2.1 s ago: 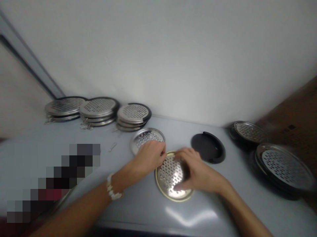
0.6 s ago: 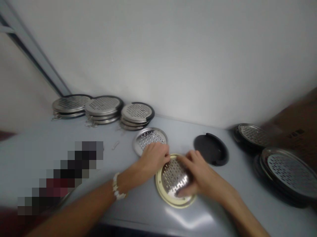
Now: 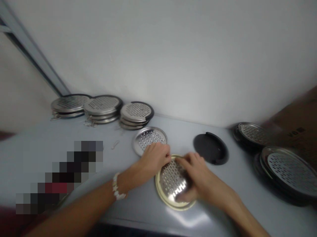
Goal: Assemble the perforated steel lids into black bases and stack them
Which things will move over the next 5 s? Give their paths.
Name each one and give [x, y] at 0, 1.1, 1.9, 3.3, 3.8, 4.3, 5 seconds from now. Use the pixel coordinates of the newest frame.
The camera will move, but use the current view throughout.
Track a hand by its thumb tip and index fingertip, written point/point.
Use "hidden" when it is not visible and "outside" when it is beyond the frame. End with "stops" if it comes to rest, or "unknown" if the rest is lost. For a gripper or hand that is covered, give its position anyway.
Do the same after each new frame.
gold-rimmed metal tray: [176, 182] [177, 183] [178, 174] [180, 176] [180, 176] [174, 177] hidden
perforated steel lid: [150, 141] [150, 141] [150, 141] [158, 133] [185, 152] [176, 173] [176, 178]
left hand: [169, 155]/[166, 158] [169, 156]/[166, 157] [167, 148]/[164, 152] [150, 116]/[149, 122] [171, 138]/[169, 145] [163, 149]/[161, 154] [171, 163]/[167, 156]
right hand: [179, 204]/[174, 161] [181, 203]/[174, 165] [183, 166]/[174, 153] [192, 146]/[188, 148] [192, 159]/[199, 142] [174, 190]/[189, 161] [172, 203]/[182, 174]

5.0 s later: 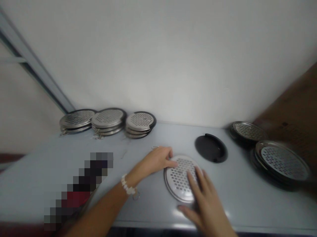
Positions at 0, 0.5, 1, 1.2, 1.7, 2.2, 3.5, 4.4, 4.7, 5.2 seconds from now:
perforated steel lid: [183, 178] [180, 170] [178, 163] [179, 161] [183, 158] [181, 157] [176, 154] hidden hidden hidden
black plastic base: [211, 147] [211, 147] [205, 147] [204, 147] [204, 156] [196, 154] [187, 155] [181, 152] [180, 153] [185, 154]
small metal hook clip: hidden hidden hidden hidden hidden hidden [158, 146] [158, 145] [162, 148] [181, 150]
left hand: [177, 165]/[172, 159] [174, 155]/[169, 151] [172, 150]/[168, 150] [171, 148]/[168, 152] [173, 147]/[168, 150] [171, 147]/[170, 146] [187, 158]/[181, 171] [154, 145]/[153, 146] [159, 150]/[156, 152] [179, 152]/[176, 153]
right hand: [182, 203]/[188, 174] [204, 180]/[205, 161] [216, 151]/[221, 142] [214, 151]/[216, 141] [208, 158]/[208, 147] [199, 157]/[199, 148] [191, 132]/[191, 136] [186, 143]/[186, 135] [185, 145]/[184, 139] [178, 153]/[172, 151]

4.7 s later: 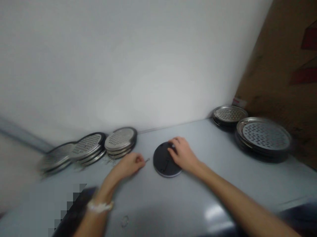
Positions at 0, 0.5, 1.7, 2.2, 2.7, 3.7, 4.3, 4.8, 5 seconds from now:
small metal hook clip: [147, 161] [159, 159] [159, 158] [159, 159] [167, 146] [166, 150] stops
metal key ring: [125, 221] [125, 221] [128, 221] [137, 189] [165, 147] [165, 153] stops
left hand: [145, 164]/[143, 166] [160, 161]/[159, 162] [127, 220]/[125, 218] [141, 187]/[134, 195] [170, 148]/[168, 150] [169, 155]/[169, 153] [169, 155]/[169, 152] [169, 155]/[171, 155] [170, 154]/[172, 155]
right hand: [170, 149]/[168, 144] [161, 162]/[155, 161] [161, 161]/[158, 160] [161, 161]/[158, 160] [169, 148]/[165, 152] [169, 151]/[165, 155] [170, 152]/[165, 155] [170, 152]/[167, 159] [170, 151]/[166, 158]

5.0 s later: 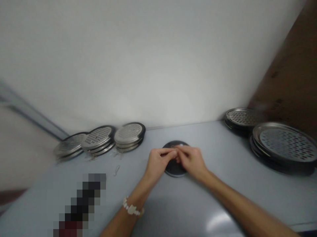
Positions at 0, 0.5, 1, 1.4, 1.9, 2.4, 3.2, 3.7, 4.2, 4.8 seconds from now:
small metal hook clip: [176, 149] [174, 148] [173, 150] [177, 151] [176, 150] [176, 151] [174, 152] [174, 149] [171, 162] [168, 169]
metal key ring: [175, 151] [172, 150] [171, 150] [175, 152] [175, 151] [174, 152] [172, 151] [173, 150] [169, 163] [166, 169]
left hand: [178, 153]/[180, 154] [175, 150]/[175, 149] [174, 149]/[173, 150] [177, 152]/[179, 154] [177, 151]/[176, 151] [178, 152]/[174, 151] [176, 149]/[168, 151] [174, 151]/[173, 150] [168, 162]/[172, 164] [164, 168]/[167, 172]
right hand: [178, 150]/[174, 156] [177, 148]/[174, 156] [174, 152]/[172, 157] [176, 153]/[176, 159] [177, 152]/[176, 159] [178, 153]/[177, 160] [176, 154]/[176, 160] [173, 156]/[170, 152] [176, 164]/[169, 163] [174, 173]/[168, 175]

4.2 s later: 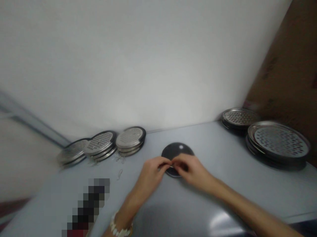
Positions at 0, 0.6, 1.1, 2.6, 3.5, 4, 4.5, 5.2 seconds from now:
perforated steel lid: hidden hidden hidden hidden [92, 138] [82, 142] [71, 147] [71, 147]
black plastic base: [177, 157] [177, 157] [177, 157] [172, 153] [108, 131] [96, 134] [85, 138] [85, 138]
small metal hook clip: [171, 164] [169, 171] [170, 172] [166, 164] hidden hidden hidden hidden
metal key ring: [170, 165] [168, 171] [168, 172] [165, 164] hidden hidden hidden hidden
left hand: [169, 164]/[173, 166] [165, 170]/[168, 173] [165, 170]/[170, 173] [163, 167]/[168, 158] [74, 150]/[75, 149] unknown
right hand: [176, 165]/[170, 165] [175, 174]/[170, 176] [176, 177]/[169, 175] [176, 173]/[163, 171] [186, 148]/[183, 149] [185, 150]/[181, 152] [193, 141]/[189, 138] [229, 125]/[230, 126]

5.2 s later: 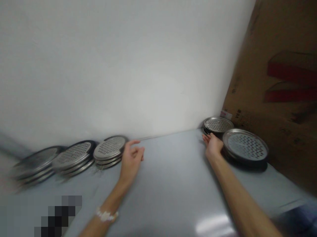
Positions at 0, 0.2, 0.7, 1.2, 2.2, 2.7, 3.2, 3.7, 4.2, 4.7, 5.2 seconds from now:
small perforated steel disc: [218, 124] [218, 124] [209, 123] [200, 122] [165, 159] [151, 174] [141, 166] [128, 167] [128, 167] [131, 164] [138, 161]
perforated steel lid: [218, 124] [218, 124] [213, 123] [197, 124] [167, 160] [155, 174] [158, 176] [159, 176] [141, 181] stops
plain steel tray: hidden hidden hidden hidden [185, 141] [185, 141] [189, 139] [180, 160] [178, 181] [183, 189] [181, 190]
black plastic base: hidden hidden hidden [203, 131] [193, 146] [193, 146] [195, 140] [189, 158] [203, 165] [205, 162] [205, 162]
left hand: [145, 147]/[140, 143] [142, 150]/[138, 145] [142, 152]/[139, 149] [143, 155]/[141, 151] [150, 159]/[150, 155] [153, 170]/[149, 164] [137, 156]/[136, 151] [166, 177]/[165, 164] [172, 183]/[167, 180] [146, 166]/[143, 153] [147, 165]/[141, 151]
right hand: [210, 133]/[210, 134] [210, 130]/[209, 131] [212, 118]/[211, 120] [196, 127]/[197, 127] [176, 161]/[179, 160] [163, 159]/[172, 168] [185, 148]/[190, 146] [184, 176]/[185, 175] [218, 184]/[206, 168] [176, 171]/[174, 169] [177, 166]/[178, 167]

